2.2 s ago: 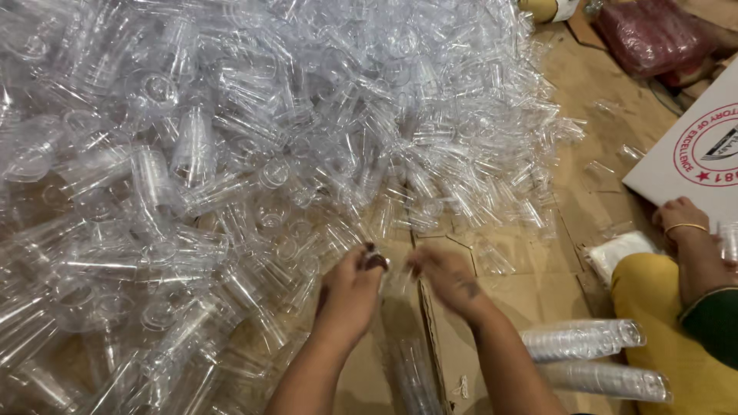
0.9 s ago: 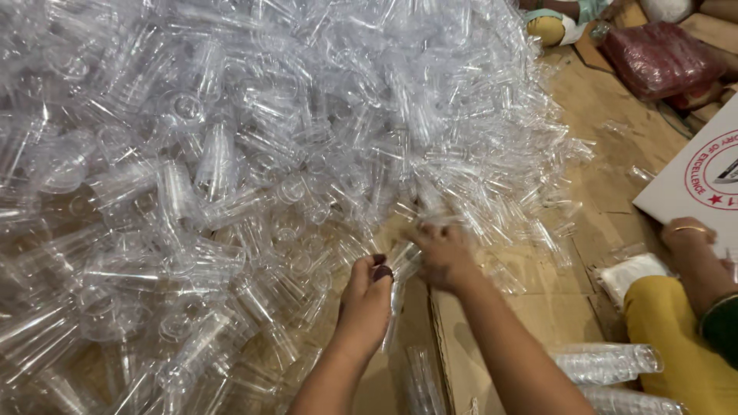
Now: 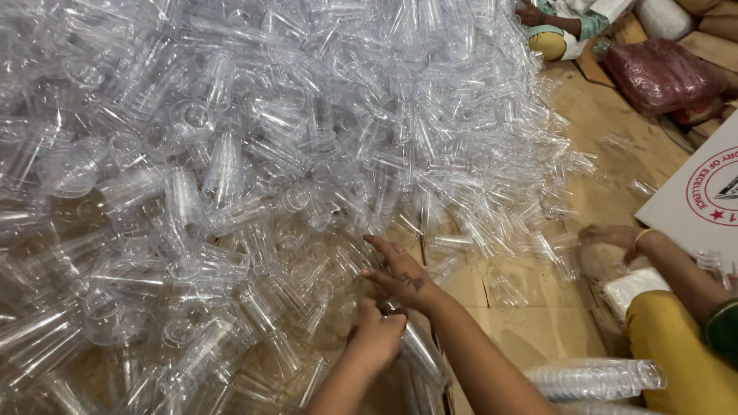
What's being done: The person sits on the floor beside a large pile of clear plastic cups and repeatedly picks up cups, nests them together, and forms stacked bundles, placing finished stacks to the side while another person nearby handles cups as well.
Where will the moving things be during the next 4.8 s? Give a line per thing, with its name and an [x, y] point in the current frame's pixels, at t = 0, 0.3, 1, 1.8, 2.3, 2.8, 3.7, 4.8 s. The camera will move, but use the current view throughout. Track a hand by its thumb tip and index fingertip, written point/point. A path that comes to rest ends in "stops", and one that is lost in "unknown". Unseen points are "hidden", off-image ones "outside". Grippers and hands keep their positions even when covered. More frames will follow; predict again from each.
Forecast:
stack of clear plastic cups: [421, 349] [414, 346] [381, 340] [411, 301] [439, 361] [423, 341] [407, 374] outside
left hand: [402, 313]/[379, 299] [414, 343]/[392, 321] [381, 288]/[359, 276] [437, 303]/[401, 266] [473, 319]/[441, 277] [425, 288]/[411, 257] [402, 295]/[434, 338] [378, 362]/[401, 384]
right hand: [365, 276]/[367, 238] [402, 278]/[412, 250] [451, 322]/[474, 292] [413, 243]/[401, 241] [409, 281]/[402, 273] [360, 268]/[348, 259] outside outside/[563, 414]

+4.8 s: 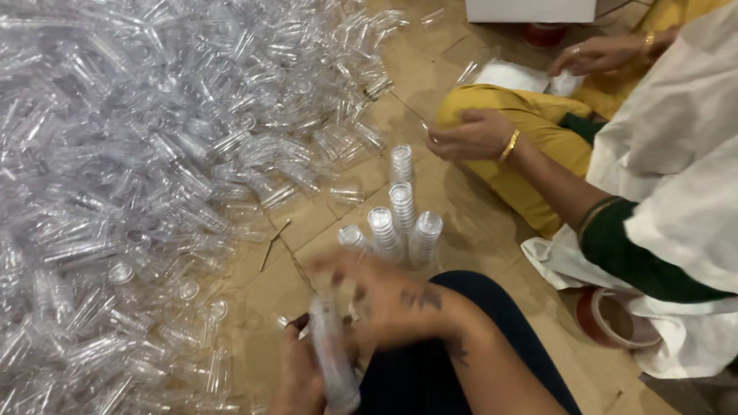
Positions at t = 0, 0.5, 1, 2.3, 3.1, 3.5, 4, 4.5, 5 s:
stack of clear plastic cups: [333, 352] [382, 289] [398, 277] [365, 281] stops
left hand: [304, 313]/[336, 313] [340, 301]/[345, 302] [371, 287]/[353, 285] [231, 352]/[209, 340] [217, 310]/[211, 307] [229, 310]/[222, 308] [237, 312]/[232, 309] [240, 309]/[233, 300] [248, 325]/[214, 309]
right hand: [340, 348]/[312, 283] [333, 326]/[339, 312] [443, 122]/[420, 120] [285, 406]/[283, 396] [303, 316]/[311, 298] [294, 222]/[307, 220] [293, 222]/[305, 223] [220, 272]/[221, 272] [211, 265]/[216, 261]

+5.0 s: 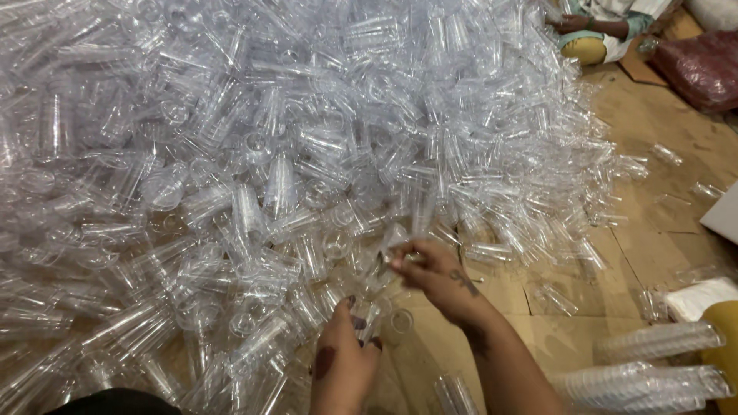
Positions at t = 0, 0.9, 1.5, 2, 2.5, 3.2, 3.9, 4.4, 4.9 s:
stack of clear plastic cups: [371, 323] [362, 313] hidden hidden hidden hidden [368, 314] [379, 342] [375, 348]
clear plastic cup: hidden hidden [386, 304] [386, 304] [390, 300] [357, 286] hidden hidden hidden
left hand: [375, 341]/[347, 296] [368, 332]/[343, 291] [398, 337]/[356, 293] [405, 329]/[374, 306] [393, 337]/[367, 299] [329, 277]/[294, 280] [356, 289]/[371, 282] [376, 307]/[380, 292] [393, 305]/[355, 272]
right hand: [395, 262]/[393, 259] [397, 261]/[388, 270] [434, 344]/[442, 342] [436, 334]/[435, 321] [415, 299]/[404, 271] [376, 292]/[379, 296] [385, 288]/[370, 277] [424, 262]/[415, 255] [411, 280]/[410, 272]

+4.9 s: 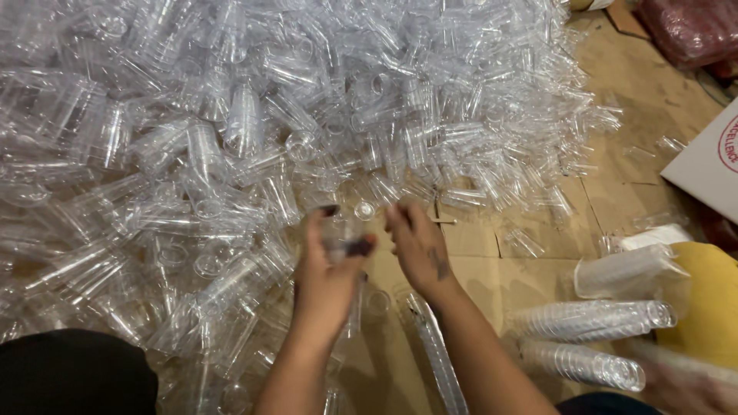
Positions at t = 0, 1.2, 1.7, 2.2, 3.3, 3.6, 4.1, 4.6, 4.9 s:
stack of clear plastic cups: [349, 288] [410, 286] [379, 293] [400, 292] [447, 290] [499, 298] [558, 323] stops
stack of clear plastic cups: hidden hidden hidden hidden hidden hidden hidden [346, 287] [312, 235]
left hand: [368, 246]/[328, 215] [407, 315]/[387, 239] [249, 232]/[265, 184] [303, 238]/[331, 199] [457, 322]/[447, 303] [451, 340]/[439, 301] [295, 252]/[283, 240] [349, 245]/[324, 236] [353, 231]/[287, 212]
right hand: [386, 223]/[385, 217] [409, 279]/[401, 262] [332, 234]/[325, 214] [461, 216]/[452, 204] [545, 295]/[550, 285] [591, 275]/[601, 264] [403, 352]/[409, 308] [378, 291]/[370, 281] [332, 338]/[330, 339]

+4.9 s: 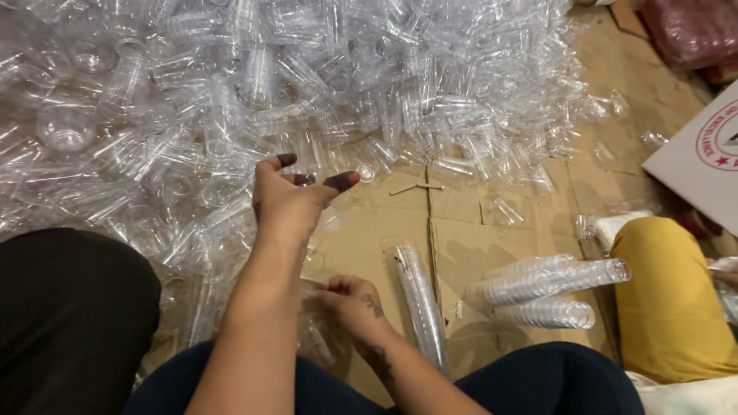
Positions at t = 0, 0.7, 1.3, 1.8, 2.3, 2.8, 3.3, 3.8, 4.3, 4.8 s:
stack of clear plastic cups: [309, 184] [292, 178] [369, 207] [279, 155] [286, 162] [315, 184] [342, 181] [389, 216] [395, 216] [404, 210]
clear plastic cup: hidden hidden hidden hidden hidden [359, 348] [342, 359] [410, 202] hidden hidden
left hand: [347, 182]/[286, 163] [277, 131]/[273, 147] [382, 233]/[380, 170] [235, 110]/[267, 127] [253, 126]/[255, 88] [340, 173]/[304, 163] [356, 179]/[338, 149] [392, 241]/[384, 189] [388, 199]/[401, 150] [397, 194]/[399, 157]
right hand: [321, 287]/[319, 289] [372, 274]/[367, 248] [383, 200]/[385, 197] [264, 347]/[253, 308] [295, 282]/[298, 241] [370, 219]/[371, 218] [351, 366]/[331, 348] [438, 198]/[421, 196] [252, 346]/[218, 321] [239, 348]/[214, 329]

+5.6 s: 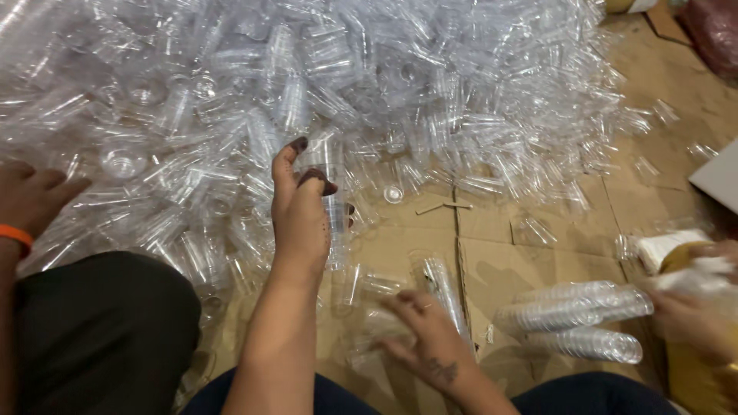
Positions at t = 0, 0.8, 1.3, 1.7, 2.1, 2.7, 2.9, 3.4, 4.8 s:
stack of clear plastic cups: [330, 196] [341, 204] [373, 230] [400, 214] [395, 235] [392, 236] [394, 236] [390, 247] [378, 293]
clear plastic cup: hidden hidden hidden hidden hidden hidden hidden [484, 284] [469, 270]
left hand: [319, 180]/[305, 141] [335, 179]/[319, 144] [373, 208]/[380, 172] [423, 257]/[397, 178] [397, 203]/[399, 174] [351, 168]/[402, 175] [365, 174]/[405, 178] [368, 229]/[401, 191] [388, 276]/[401, 258]
right hand: [379, 335]/[388, 291] [343, 357]/[328, 326] [426, 281]/[424, 272] [449, 212]/[427, 204] [397, 259]/[403, 246] [381, 339]/[365, 324] [410, 406]/[369, 386] [496, 301]/[493, 265] [486, 281]/[490, 248]

